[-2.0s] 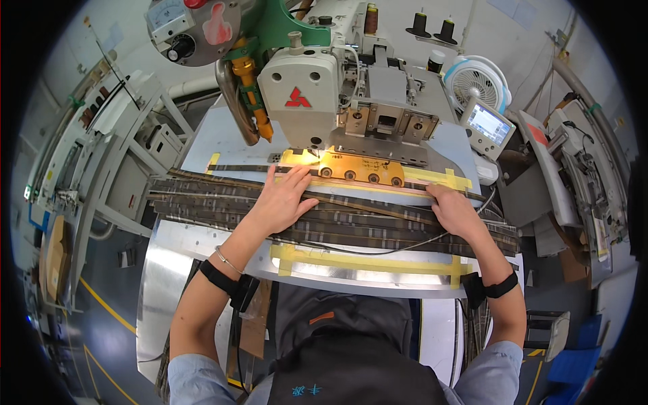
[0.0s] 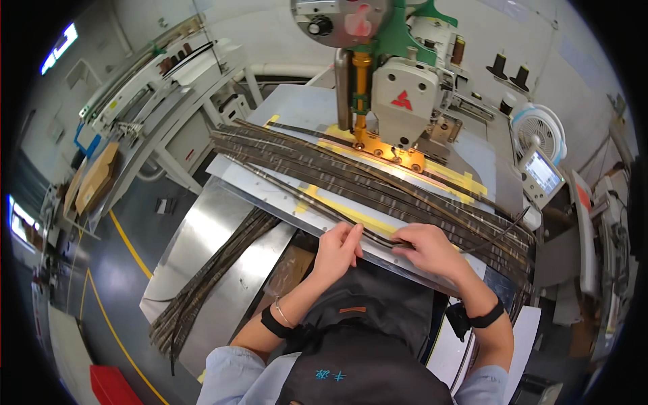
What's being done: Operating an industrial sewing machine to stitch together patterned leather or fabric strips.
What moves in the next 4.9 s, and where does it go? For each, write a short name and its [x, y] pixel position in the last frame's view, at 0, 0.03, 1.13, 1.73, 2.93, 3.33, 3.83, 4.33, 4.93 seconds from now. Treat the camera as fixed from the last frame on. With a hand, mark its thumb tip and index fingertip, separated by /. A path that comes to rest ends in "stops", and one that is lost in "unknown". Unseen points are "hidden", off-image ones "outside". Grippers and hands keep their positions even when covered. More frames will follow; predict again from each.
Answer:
dark patterned leather strip: [364, 233] [365, 234] [365, 220] [351, 209] [223, 294] [214, 270] [209, 253] hidden hidden
left hand: [361, 229]/[359, 233] [358, 226]/[360, 232] [296, 188]/[314, 184] [316, 195]/[319, 182] [86, 261]/[97, 262] unknown
right hand: [396, 252]/[395, 239] [398, 255]/[396, 241] [442, 259]/[441, 258] [445, 254]/[443, 256] [437, 236]/[440, 193] [445, 232]/[443, 190] [457, 238]/[451, 193] [449, 237]/[450, 194] [372, 154]/[377, 154]

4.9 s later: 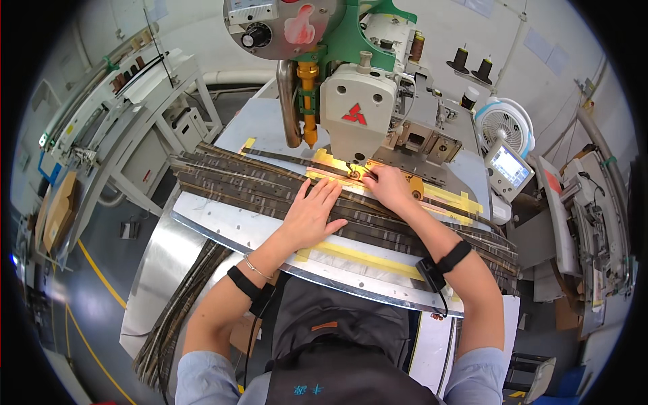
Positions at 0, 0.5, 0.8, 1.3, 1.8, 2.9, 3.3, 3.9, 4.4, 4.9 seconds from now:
left hand: [341, 221]/[337, 187] [342, 219]/[338, 188] [344, 219]/[339, 187] [342, 220]/[336, 184] [324, 209]/[315, 175] [314, 198]/[313, 178] [307, 197]/[306, 175] [303, 196]/[302, 176] [305, 196]/[300, 178] [309, 196]/[301, 180]
right hand: [363, 180]/[366, 178] [358, 176]/[364, 177] [362, 184]/[368, 185] [373, 196]/[380, 195] [403, 217]/[401, 204] [453, 221]/[452, 216] [451, 221]/[452, 214] [450, 213]/[452, 211] [431, 212]/[437, 209] [434, 213]/[439, 209]

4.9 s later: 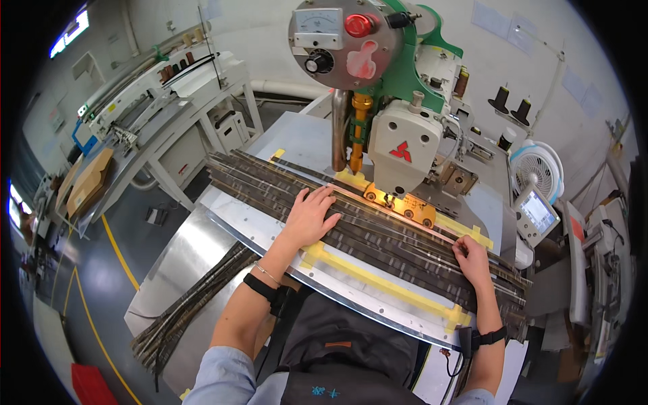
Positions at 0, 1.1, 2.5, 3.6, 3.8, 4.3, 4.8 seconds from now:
right hand: [454, 249]/[459, 245] [451, 249]/[455, 244] [379, 209]/[384, 199] [437, 241]/[440, 236] [436, 241]/[439, 236] [435, 241]/[439, 233] [418, 238]/[423, 228]

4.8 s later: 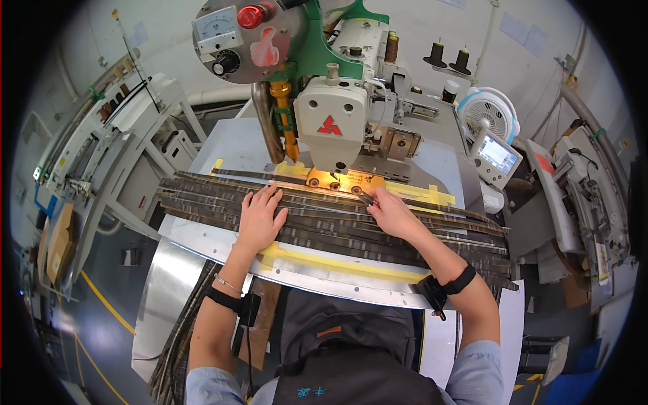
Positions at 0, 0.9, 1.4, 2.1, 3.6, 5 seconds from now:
dark patterned leather strip: [338, 192] [361, 203] [360, 247] [351, 271] [342, 260] [342, 260]
left hand: [283, 211]/[279, 192] [316, 228]/[306, 206] [349, 232]/[352, 240] [335, 266]/[339, 268] [269, 190]/[252, 178] [283, 199]/[272, 178]
right hand: [369, 208]/[372, 197] [436, 211]/[442, 209] [426, 278]/[417, 267] [359, 262]/[349, 248] [461, 224]/[461, 213] [370, 230]/[367, 204]

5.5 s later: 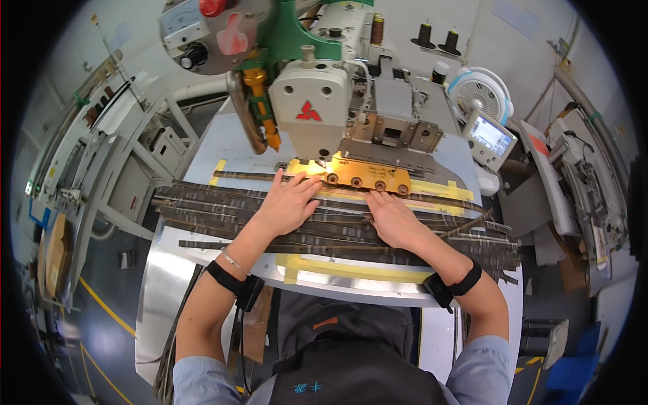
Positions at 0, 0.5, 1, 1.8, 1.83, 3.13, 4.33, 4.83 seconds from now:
dark patterned leather strip: [339, 251] [339, 251] [337, 247] [328, 230] [328, 230] [333, 232] [273, 246] hidden
dark patterned leather strip: [352, 188] [352, 196] [351, 207] stops
left hand: [316, 203]/[318, 183] [315, 200]/[315, 183] [333, 270]/[336, 280] [274, 265]/[288, 257] [274, 265]/[286, 258] [285, 264]/[281, 248] [214, 279]/[222, 275] unknown
right hand: [371, 218]/[369, 196] [427, 215]/[426, 206] [394, 256]/[397, 248] [420, 259]/[422, 252] [420, 259]/[422, 251] [420, 254]/[425, 241] [405, 233]/[400, 216] [395, 238]/[393, 200]

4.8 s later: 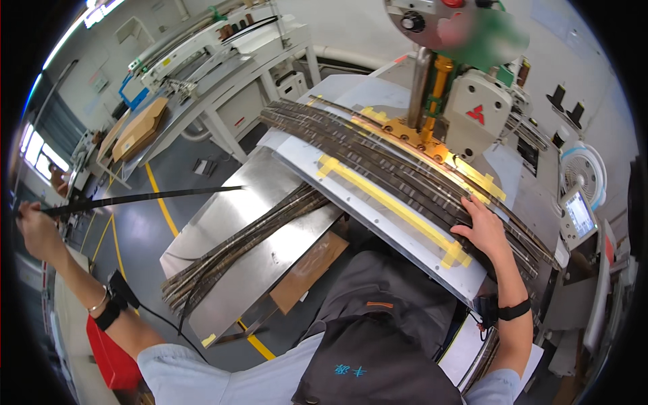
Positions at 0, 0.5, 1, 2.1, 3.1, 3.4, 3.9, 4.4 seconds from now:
dark patterned leather strip: [76, 208] [214, 222] hidden hidden hidden hidden hidden hidden
left hand: [34, 204]/[38, 202] [205, 225]/[205, 224] [265, 204]/[255, 194] [375, 165]/[376, 140] unknown
right hand: [453, 232]/[466, 199] [456, 232]/[467, 199] [459, 239]/[472, 209] [447, 173]/[449, 175] [409, 153]/[413, 151] [412, 156]/[415, 155] [411, 171]/[415, 168] [417, 194]/[428, 180]

